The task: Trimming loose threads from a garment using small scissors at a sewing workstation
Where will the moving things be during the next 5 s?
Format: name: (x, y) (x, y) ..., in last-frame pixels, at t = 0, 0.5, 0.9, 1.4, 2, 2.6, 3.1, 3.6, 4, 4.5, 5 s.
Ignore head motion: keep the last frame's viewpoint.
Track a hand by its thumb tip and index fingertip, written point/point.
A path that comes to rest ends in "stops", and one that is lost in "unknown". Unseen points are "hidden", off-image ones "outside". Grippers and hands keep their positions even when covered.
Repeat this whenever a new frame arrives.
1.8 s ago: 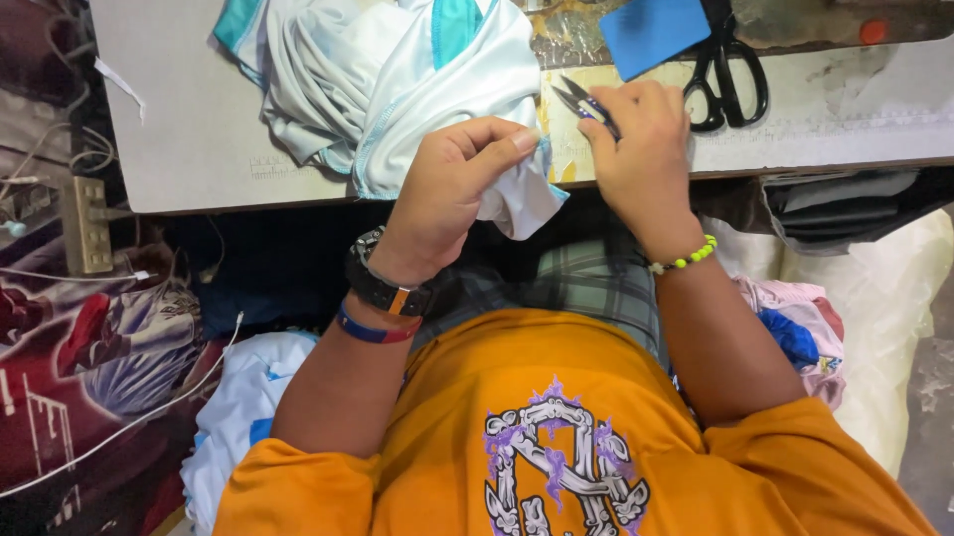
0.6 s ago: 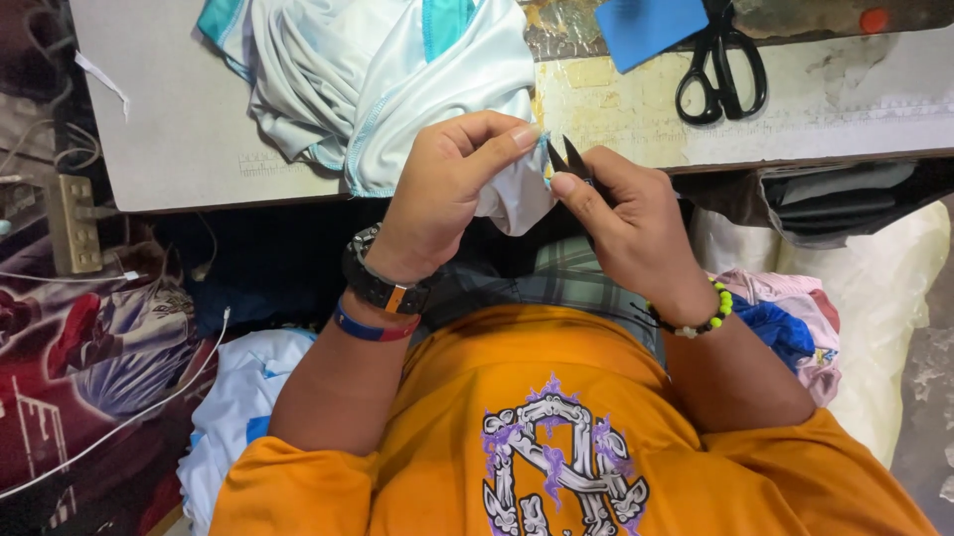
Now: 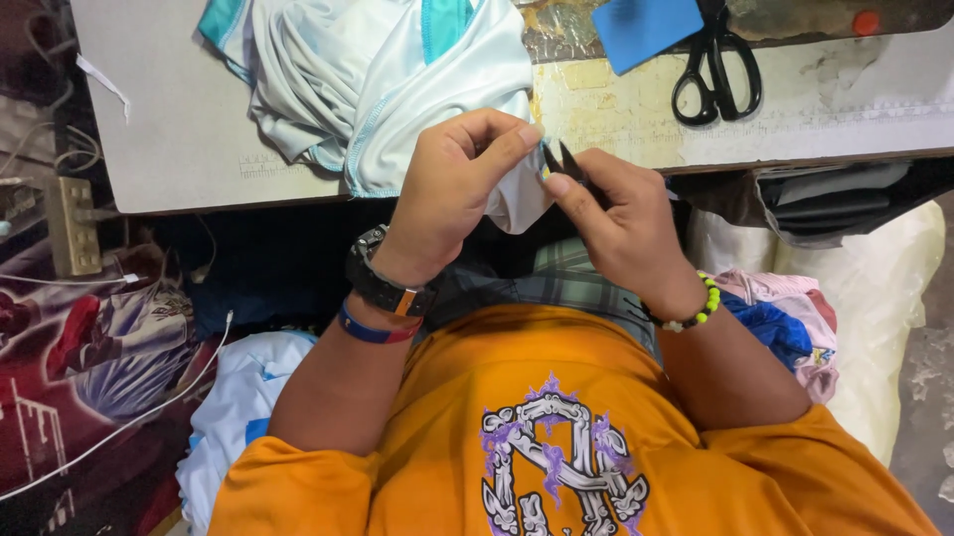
small blue-handled thread snips: (575, 174) (580, 164) (576, 176) (573, 172) (575, 174) (621, 149) (624, 152) (615, 159) (616, 164) (620, 144) (619, 153)
left hand: (536, 129)/(539, 144) (538, 128)/(539, 149) (536, 123)/(537, 150) (537, 124)/(536, 151) (536, 123)/(537, 151) (549, 125)/(552, 148) stops
right hand: (558, 172)/(570, 196) (571, 167)/(566, 188) (569, 176)/(572, 203) (568, 173)/(568, 201) (567, 176)/(568, 200) (566, 147)/(571, 142) (582, 141)/(582, 142) (569, 146)/(571, 147) (580, 137)/(578, 144) (597, 137)/(594, 132) (563, 144)/(563, 145)

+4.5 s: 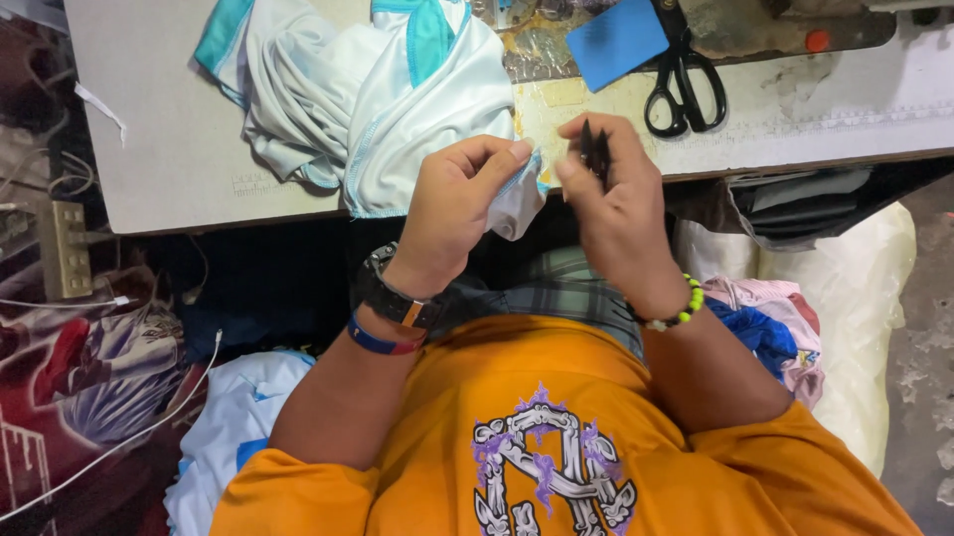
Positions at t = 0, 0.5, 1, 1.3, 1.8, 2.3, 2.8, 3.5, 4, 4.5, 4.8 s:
small blue-handled thread snips: (595, 155) (594, 163) (598, 161) (584, 169) (553, 173) (553, 172) (554, 170) (553, 169) (567, 165) (602, 168) (593, 168)
left hand: (527, 140)/(536, 161) (529, 148)/(536, 162) (528, 162)/(540, 161) (514, 160)/(523, 167) (511, 153)/(516, 163) (514, 153)/(520, 161) (515, 153)/(523, 159) (517, 148)/(525, 162) stops
right hand: (574, 149)/(571, 145) (543, 157)/(542, 158) (552, 148)/(554, 158) (580, 130)/(571, 142) (543, 176)/(542, 172) (542, 175)/(540, 178) (542, 172)/(539, 177) (541, 169)/(541, 165) (555, 148)/(555, 152) (543, 159)/(551, 158) (542, 154)/(548, 165)

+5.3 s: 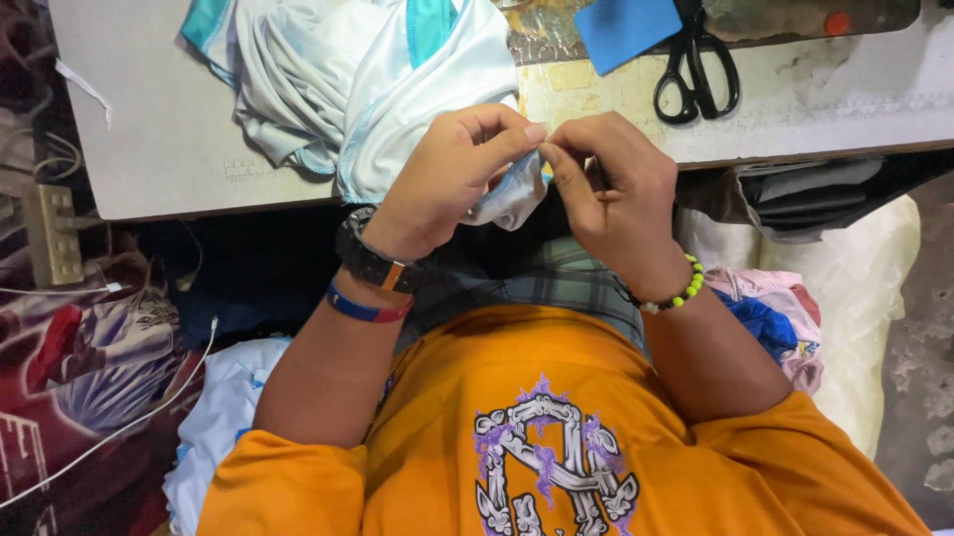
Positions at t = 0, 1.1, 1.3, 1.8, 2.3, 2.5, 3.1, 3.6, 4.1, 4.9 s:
white garment with teal trim: (376, 92) (381, 85) (381, 84) (367, 78) (389, 82) (395, 78) (400, 85) (393, 89) (386, 84) (381, 90)
small blue-handled thread snips: (596, 176) (582, 159) (570, 154) (565, 173) (575, 173) (573, 177) (573, 167) (589, 163) (591, 151) (582, 160)
left hand: (544, 126)/(530, 155) (536, 147)/(538, 147) (525, 149)/(527, 148) (528, 144)/(530, 159) (537, 152)/(536, 161) (536, 147)/(539, 153) (541, 156)/(535, 163) (540, 154)/(545, 159) (535, 148)/(535, 161) (541, 168)/(545, 172)
right hand: (549, 142)/(552, 156) (556, 141)/(546, 138) (546, 145)/(544, 152) (545, 153)/(556, 164) (555, 153)/(566, 163) (561, 159)/(568, 168) (553, 153)/(576, 160) (571, 142)/(562, 155) (567, 140)/(558, 154) (558, 151)/(548, 164)

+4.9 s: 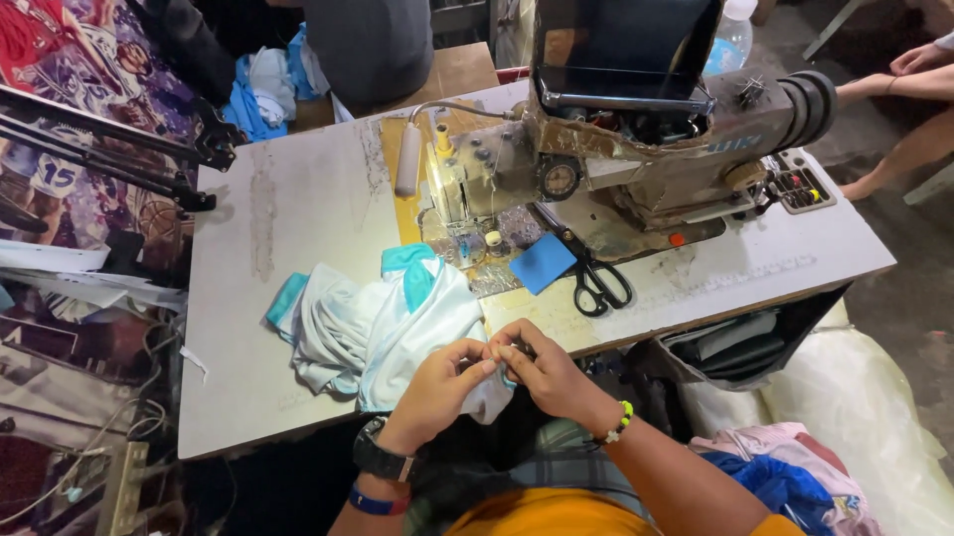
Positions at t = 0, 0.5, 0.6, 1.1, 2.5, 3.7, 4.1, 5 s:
small blue-handled thread snips: (520, 351) (513, 359) (514, 360) (517, 350) (533, 336) (520, 296) (539, 297) (539, 297)
blue rectangular card: (543, 262) (543, 262) (543, 262) (543, 262) (543, 262) (541, 258) (545, 230) (545, 230)
left hand: (494, 361)/(499, 364) (495, 372)/(494, 370) (493, 374)/(489, 372) (497, 373)/(492, 361) (504, 349)/(502, 340) (476, 355)/(479, 354) (478, 347)/(480, 348) (481, 338)/(484, 340)
right hand: (502, 349)/(499, 358) (499, 357)/(497, 364) (498, 359)/(495, 365) (501, 349)/(494, 355) (510, 334)/(505, 342) (505, 314)/(517, 290) (483, 338)/(474, 314) (503, 329)/(501, 334)

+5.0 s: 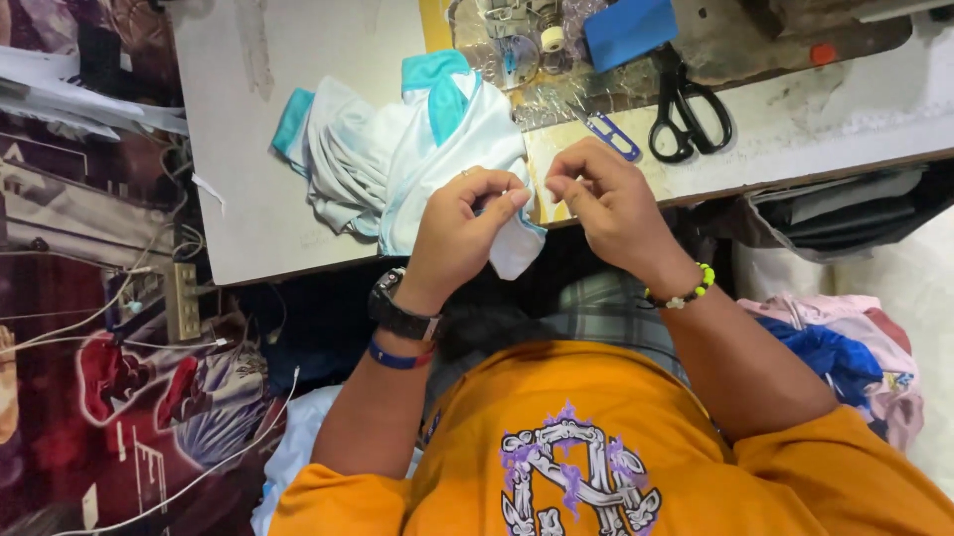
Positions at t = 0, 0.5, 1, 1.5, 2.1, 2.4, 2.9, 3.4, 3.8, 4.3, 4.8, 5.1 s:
white garment with teal trim: (410, 161) (410, 161) (412, 163) (406, 158) (398, 169) (396, 167) (398, 170) (401, 169) (398, 166) (406, 166) (415, 164) (387, 161)
left hand: (523, 186)/(526, 188) (524, 187)/(526, 186) (508, 191)/(518, 174) (544, 192)/(534, 190) (545, 201)/(539, 201) (529, 207)/(520, 210) (541, 211)/(537, 213) (546, 214)/(543, 218) (566, 210)/(558, 196) (574, 169)/(566, 180) (619, 189)/(608, 190) (569, 161)/(570, 168)
right hand: (553, 175)/(550, 181) (537, 191)/(533, 186) (550, 170)/(551, 168) (557, 175)/(548, 179) (561, 188)/(555, 196) (566, 184)/(563, 191) (586, 173)/(582, 187) (594, 167)/(591, 180) (585, 163)/(584, 172) (555, 158)/(561, 131) (239, 506)/(263, 474) (506, 229)/(356, 213)

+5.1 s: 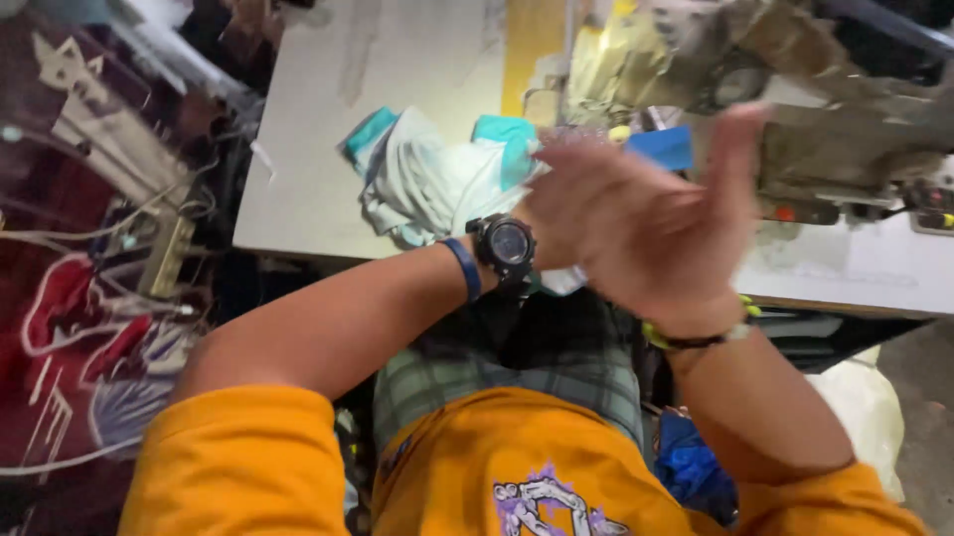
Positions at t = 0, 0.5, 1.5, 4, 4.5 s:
white garment with teal trim: (447, 179) (442, 175) (464, 178) (468, 193) (468, 193)
left hand: (599, 224)/(598, 230) (559, 190)/(541, 207) (561, 209)/(555, 200) unknown
right hand: (653, 204)/(528, 170) (756, 180)/(669, 140) (635, 179)/(636, 181) (613, 220)/(603, 222) (606, 222)/(594, 224)

